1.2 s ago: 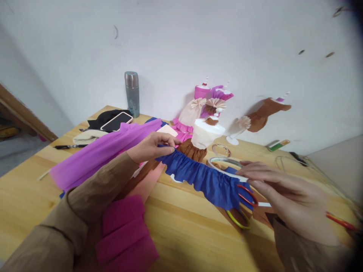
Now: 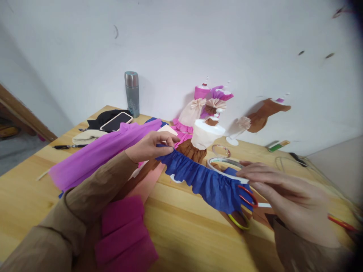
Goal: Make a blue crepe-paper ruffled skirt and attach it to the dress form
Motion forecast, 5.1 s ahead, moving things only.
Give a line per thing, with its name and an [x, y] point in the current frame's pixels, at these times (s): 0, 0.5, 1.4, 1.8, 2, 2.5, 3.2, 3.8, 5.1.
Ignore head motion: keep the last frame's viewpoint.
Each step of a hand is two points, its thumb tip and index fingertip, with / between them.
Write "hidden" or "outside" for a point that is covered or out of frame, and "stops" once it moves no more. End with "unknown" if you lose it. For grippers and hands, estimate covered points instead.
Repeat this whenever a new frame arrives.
blue crepe-paper ruffle: [203, 181] [202, 181] [202, 180] [201, 180] [201, 180] [201, 183] [191, 197] [194, 185] [177, 190]
white tape roll: [226, 168] [226, 169] [225, 168] [224, 168] [224, 167] [224, 170] [214, 184] [218, 174] [204, 189]
left hand: [174, 151]/[171, 152] [173, 152]/[170, 154] [173, 152]/[170, 153] [172, 152]/[171, 154] [173, 152]/[172, 153] [171, 153]/[168, 156] [168, 170]/[167, 168] [175, 158]/[174, 155] [164, 167]/[163, 168]
right hand: [250, 182]/[245, 180] [248, 183]/[244, 182] [247, 182]/[242, 181] [245, 180]/[239, 178] [245, 180]/[240, 178] [245, 183]/[240, 182] [225, 190]/[219, 189] [238, 183]/[231, 184] [210, 204]/[206, 204]

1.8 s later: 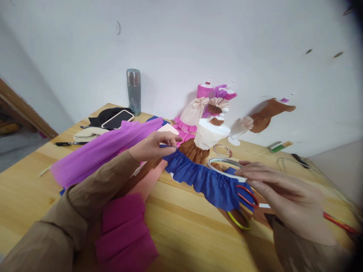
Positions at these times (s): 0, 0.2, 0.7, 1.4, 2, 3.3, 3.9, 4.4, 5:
blue crepe-paper ruffle: [203, 180] [203, 180] [203, 182] [192, 196] [196, 185] [178, 189] [175, 187] [179, 184] [184, 187]
white tape roll: [227, 168] [227, 167] [226, 170] [215, 183] [220, 173] [205, 188] [207, 189] [210, 188] [211, 191]
left hand: [174, 150]/[173, 153] [175, 151]/[173, 152] [173, 152]/[170, 155] [170, 169]/[168, 167] [177, 157]/[176, 154] [165, 166]/[165, 167] [165, 165]/[164, 165] stops
right hand: [248, 181]/[242, 179] [248, 181]/[243, 179] [248, 183]/[243, 183] [226, 190]/[220, 189] [240, 183]/[233, 184] [211, 204]/[207, 203] [210, 203]/[208, 201] [217, 199]/[215, 197] [230, 213]/[217, 204]

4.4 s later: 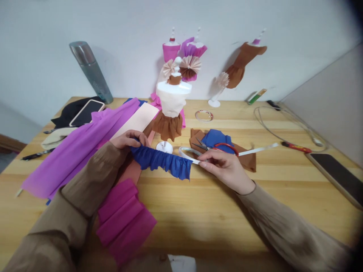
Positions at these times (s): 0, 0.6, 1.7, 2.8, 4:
blue crepe-paper ruffle: [162, 161] [166, 162] [185, 161] [189, 176] [201, 197]
white tape roll: [192, 155] [192, 158] [214, 159] [192, 185] [165, 185]
left hand: [142, 146]/[142, 148] [145, 146]/[145, 146] [176, 165]/[165, 175] [186, 173]/[185, 169] [191, 183]/[183, 183]
right hand: [199, 162]/[198, 161] [209, 171]/[199, 167] [230, 179]/[218, 173] [201, 228]/[185, 221] [205, 176]/[199, 171]

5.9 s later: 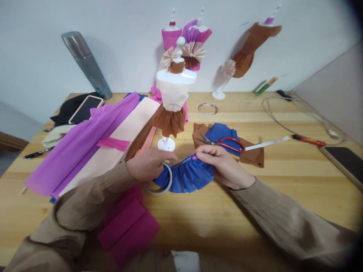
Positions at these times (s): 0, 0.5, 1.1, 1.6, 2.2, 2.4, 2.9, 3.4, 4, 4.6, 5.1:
blue crepe-paper ruffle: [187, 176] [189, 175] [188, 175] [187, 175] [190, 169] [189, 169] [186, 171] [186, 171] [185, 172] [184, 176] [179, 179]
left hand: [160, 163]/[176, 159] [189, 162]/[187, 163] [188, 163]/[185, 163] [189, 161]/[188, 162] [184, 160]/[186, 163] [183, 161]/[190, 161] [184, 159]/[186, 163] [185, 160]/[187, 162] [181, 167]/[185, 167] [179, 163]/[184, 162] [178, 164]/[182, 162]
right hand: [196, 155]/[196, 158] [197, 155]/[196, 157] [202, 154]/[201, 157] [193, 159]/[191, 162] [195, 155]/[197, 158] [194, 155]/[196, 158] [191, 158]/[191, 158] [193, 156]/[195, 159] [194, 154]/[194, 159] [189, 158]/[191, 161] [189, 149]/[187, 147]

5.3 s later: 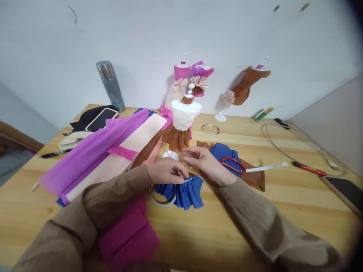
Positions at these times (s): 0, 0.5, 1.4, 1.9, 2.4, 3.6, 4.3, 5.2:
blue crepe-paper ruffle: [183, 192] [184, 202] [191, 206] stops
white dress form with brown pleated skirt: [181, 128] [161, 126] [176, 128] [180, 126] [177, 129] [171, 134] [175, 131] [181, 125]
left hand: [183, 182]/[188, 180] [185, 190]/[190, 189] [175, 148]/[173, 155] [186, 152]/[176, 141] [176, 149]/[179, 149] [181, 153]/[175, 159] [184, 159]/[176, 164] [191, 155]/[182, 164]
right hand: [181, 160]/[178, 154] [176, 161]/[180, 164] [190, 169]/[183, 174] [191, 168]/[184, 172] [187, 170]/[181, 175] [178, 176]/[175, 182] [180, 174]/[183, 187] [186, 155]/[192, 158]

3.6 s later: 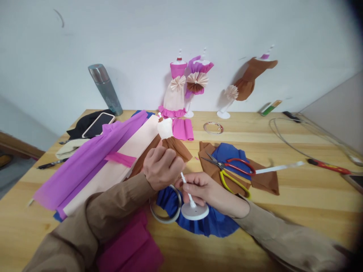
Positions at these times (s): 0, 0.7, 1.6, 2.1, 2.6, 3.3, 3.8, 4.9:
white dress form with brown pleated skirt: [168, 140] [172, 137] [178, 129] [184, 132] [184, 133] [185, 137] [185, 137] [190, 135]
left hand: [182, 159]/[176, 166] [185, 166]/[177, 172] [193, 161]/[183, 171] [195, 164]/[189, 176] [192, 165]/[191, 175] [190, 163]/[188, 173] [191, 163]/[189, 173] [189, 160]/[185, 172]
right hand: [180, 185]/[177, 191] [181, 183]/[186, 197] [187, 161]/[194, 164] [194, 156]/[191, 155] [199, 151]/[195, 147] [192, 153]/[192, 136] [197, 152]/[191, 147] [214, 141]/[213, 128]

